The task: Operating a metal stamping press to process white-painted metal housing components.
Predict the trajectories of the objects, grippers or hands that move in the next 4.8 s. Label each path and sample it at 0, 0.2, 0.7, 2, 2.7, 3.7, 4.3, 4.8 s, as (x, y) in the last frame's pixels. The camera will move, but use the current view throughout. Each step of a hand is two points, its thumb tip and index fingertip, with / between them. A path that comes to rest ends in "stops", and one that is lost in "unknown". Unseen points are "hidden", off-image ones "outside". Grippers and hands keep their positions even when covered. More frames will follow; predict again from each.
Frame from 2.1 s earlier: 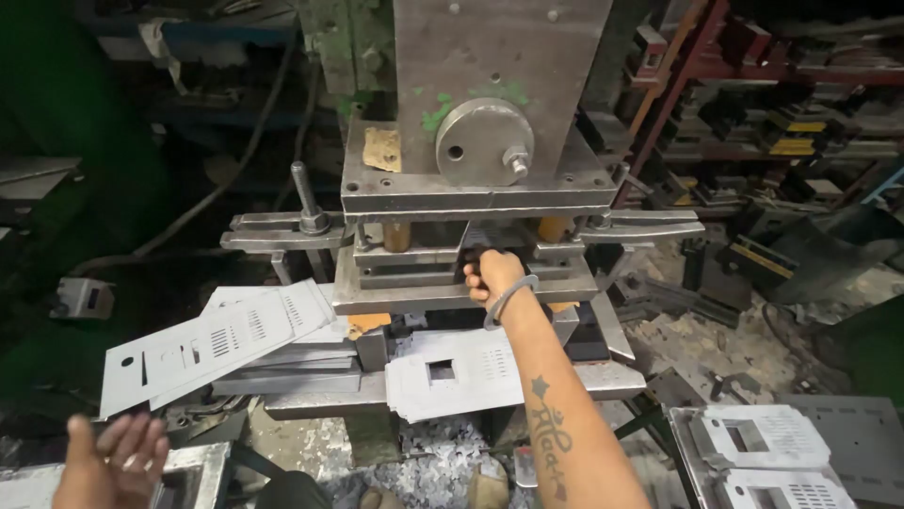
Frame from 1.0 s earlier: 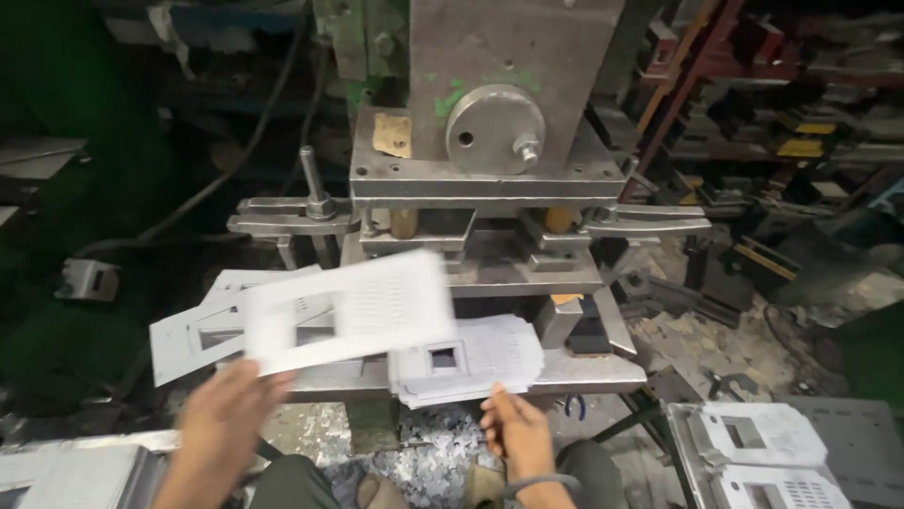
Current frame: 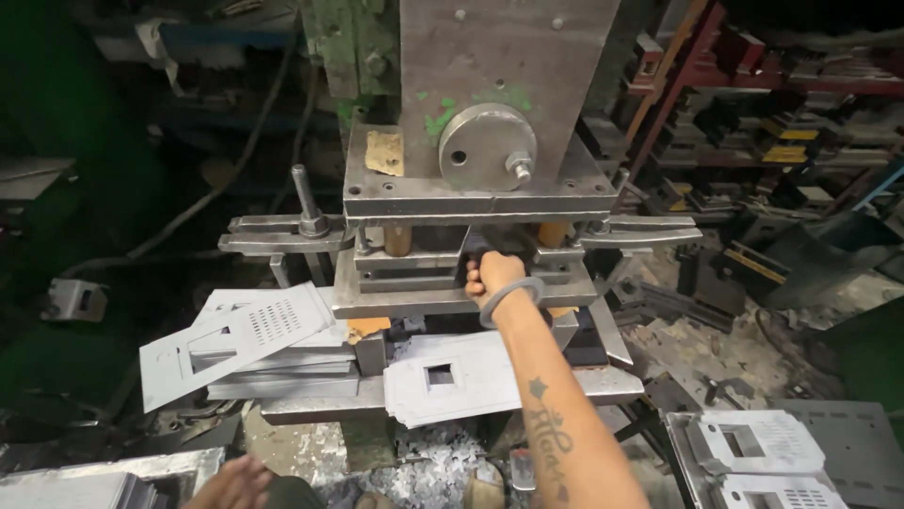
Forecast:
white slotted metal plate: (494, 243) (495, 242) (494, 246) (468, 385) (465, 377) (465, 377) hidden hidden
white slotted metal plate: (240, 341) (240, 341) (245, 337) (432, 322) (501, 248) (504, 251) (476, 374) (468, 378)
white slotted metal plate: hidden hidden hidden (259, 333) (259, 333) (271, 332) (321, 351) (509, 262)
left hand: (218, 480)/(249, 456) (190, 447)/(215, 449) (152, 390)/(168, 395) (330, 358)/(352, 358) (299, 445)/(316, 440) (193, 385)/(207, 385) (219, 408)/(241, 409) (395, 331)/(423, 332)
right hand: (482, 261)/(477, 256) (486, 263)/(482, 256) (485, 266)/(479, 260) (493, 393)/(480, 407) (492, 263)/(480, 262) (498, 265)/(490, 258) (505, 409)/(497, 427) (487, 276)/(477, 281)

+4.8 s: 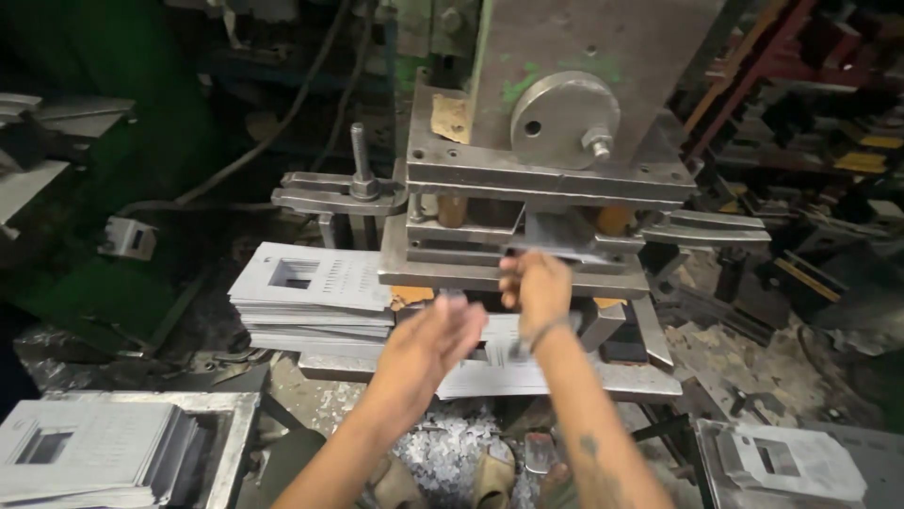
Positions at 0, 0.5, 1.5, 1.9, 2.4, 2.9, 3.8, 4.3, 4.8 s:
white slotted metal plate: (551, 245) (549, 236) (548, 237) (520, 253) (503, 356) stops
white slotted metal plate: (319, 277) (319, 277) (313, 277) (303, 281) (349, 301) (542, 237) (553, 230) (550, 229) (543, 233)
left hand: (434, 301)/(460, 305) (214, 273)/(207, 276) (254, 282)/(238, 288) (229, 294)/(222, 295) (247, 318)/(269, 321) (443, 288)/(456, 287) (253, 291)/(220, 288) (252, 291)/(230, 293) (244, 293)/(229, 296)
right hand: (528, 257)/(516, 261) (539, 252)/(532, 244) (533, 254)/(526, 245) (541, 257)/(538, 267) (526, 385)/(515, 407) (536, 245)/(521, 254) (529, 244)/(521, 245) stops

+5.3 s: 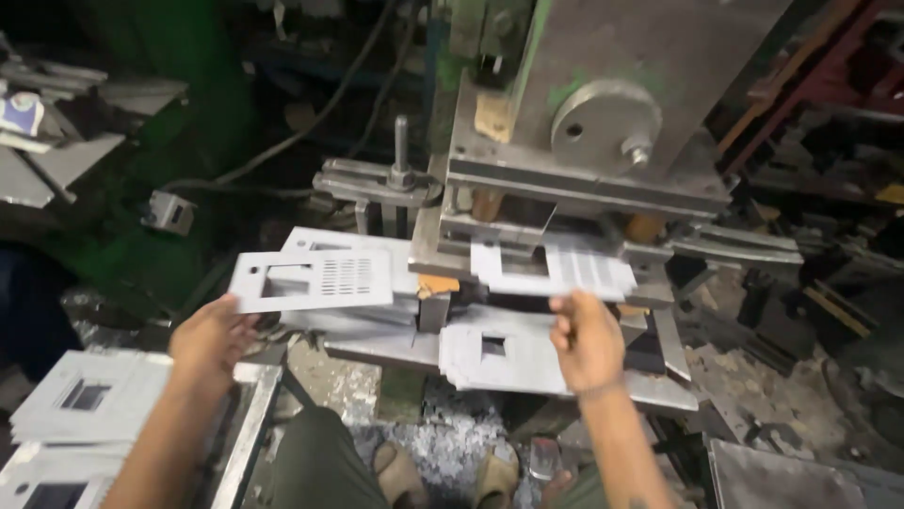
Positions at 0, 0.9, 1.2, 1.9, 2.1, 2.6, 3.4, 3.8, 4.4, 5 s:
white slotted metal plate: (551, 269) (516, 352) (516, 352) (516, 352) (516, 352) (516, 352) (516, 352) (516, 352) (516, 352) hidden
white slotted metal plate: (314, 280) (553, 243) (563, 237) (578, 233) (579, 235) (579, 236) (577, 233) (575, 237) (545, 311) (514, 351)
white slotted metal plate: hidden (351, 263) (351, 263) (351, 263) (351, 263) (351, 263) (351, 263) (351, 263) (346, 260) (321, 274)
left hand: (232, 300)/(242, 302) (467, 285)/(483, 283) (369, 272)/(383, 276) (319, 267)/(278, 252) (319, 269)/(277, 254) (317, 268)/(275, 253) (316, 269)/(275, 252) (318, 269)/(275, 252) (269, 263)/(271, 272) (238, 301)/(254, 325)
right hand: (580, 295)/(570, 303) (545, 257)/(535, 255) (559, 246)/(553, 253) (559, 248)/(552, 245) (568, 252)/(563, 242) (567, 257)/(565, 244) (558, 247)/(551, 240) (560, 251)/(556, 240) (576, 350)/(569, 365) (494, 404)/(482, 425)

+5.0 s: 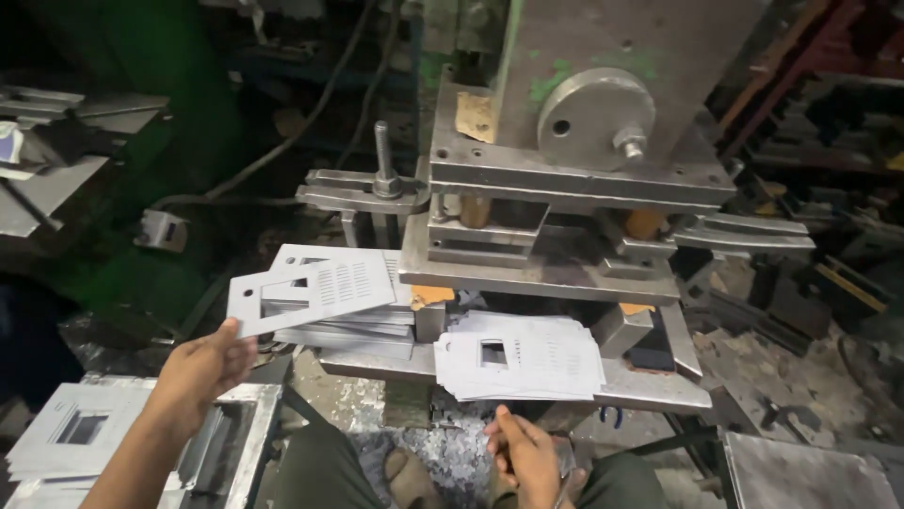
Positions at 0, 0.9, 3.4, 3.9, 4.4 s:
white slotted metal plate: (314, 290) (300, 301) (548, 273) (572, 236) (565, 236)
left hand: (233, 322)/(251, 344) (196, 346)/(216, 346) unknown
right hand: (503, 411)/(492, 434) (495, 443)/(488, 467) (557, 285)/(552, 293) (568, 243)/(556, 239) (547, 239)/(541, 247)

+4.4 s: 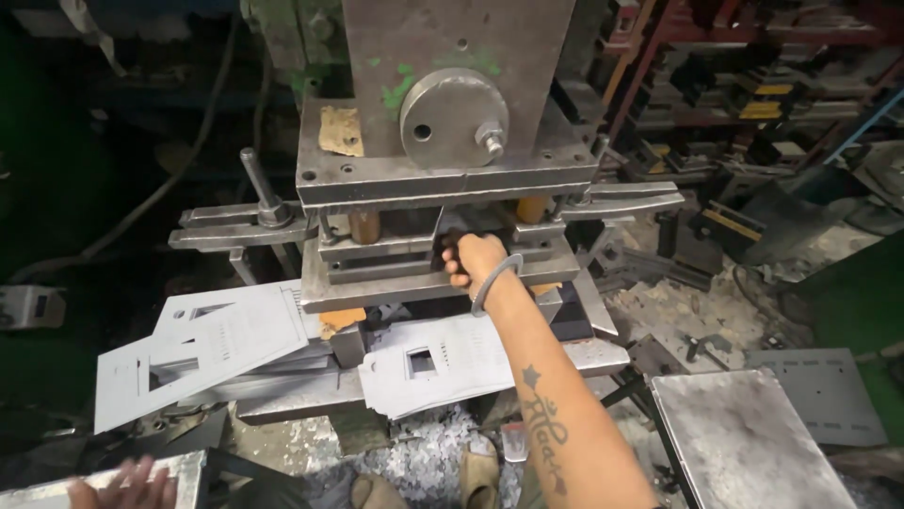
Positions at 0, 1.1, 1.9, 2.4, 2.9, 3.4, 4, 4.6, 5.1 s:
white slotted metal plate: (470, 229) (463, 316) (437, 353) (437, 353) (437, 353) (437, 353) hidden hidden hidden
white slotted metal plate: (205, 355) (109, 380) (472, 223) (475, 221) (471, 230) (468, 218) (445, 354) stops
white slotted metal plate: hidden (233, 323) (233, 323) (233, 323) (233, 323) (214, 337) (352, 314) (470, 212) (473, 214)
left hand: (75, 491)/(131, 463) (26, 461)/(41, 449) (361, 367)/(385, 361) unknown
right hand: (453, 235)/(449, 244) (495, 341)/(485, 355) (454, 232)/(443, 240) (471, 239)/(462, 237) (458, 244)/(454, 240) (458, 236)/(452, 235) (468, 369)/(458, 386) (458, 233)/(447, 234) (468, 235)/(463, 230)

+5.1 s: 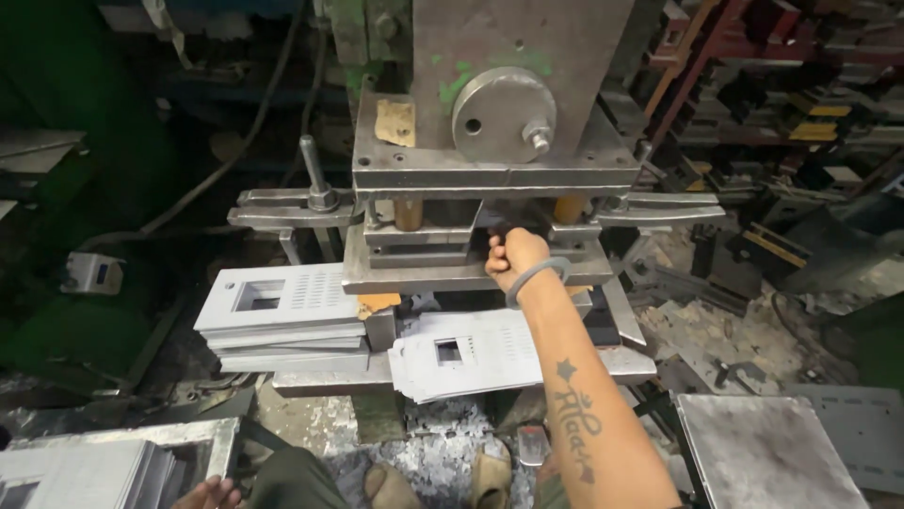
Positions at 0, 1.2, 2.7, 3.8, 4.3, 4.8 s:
white slotted metal plate: (511, 222) (511, 233) (474, 358) (474, 358) (474, 358) hidden
white slotted metal plate: (285, 296) (246, 311) (519, 232) (513, 230) (516, 235) (493, 358)
white slotted metal plate: hidden hidden (297, 297) (286, 298) (241, 346) (389, 339)
left hand: (204, 476)/(227, 463) (152, 346)/(162, 347) (351, 399)/(369, 398) (202, 321)/(197, 325) (158, 414)/(169, 407) (284, 372)/(302, 368)
right hand: (504, 243)/(499, 238) (504, 245)/(498, 237) (508, 240)/(496, 240) (504, 248)/(497, 245) (507, 246)/(504, 250) (502, 389)/(493, 411)

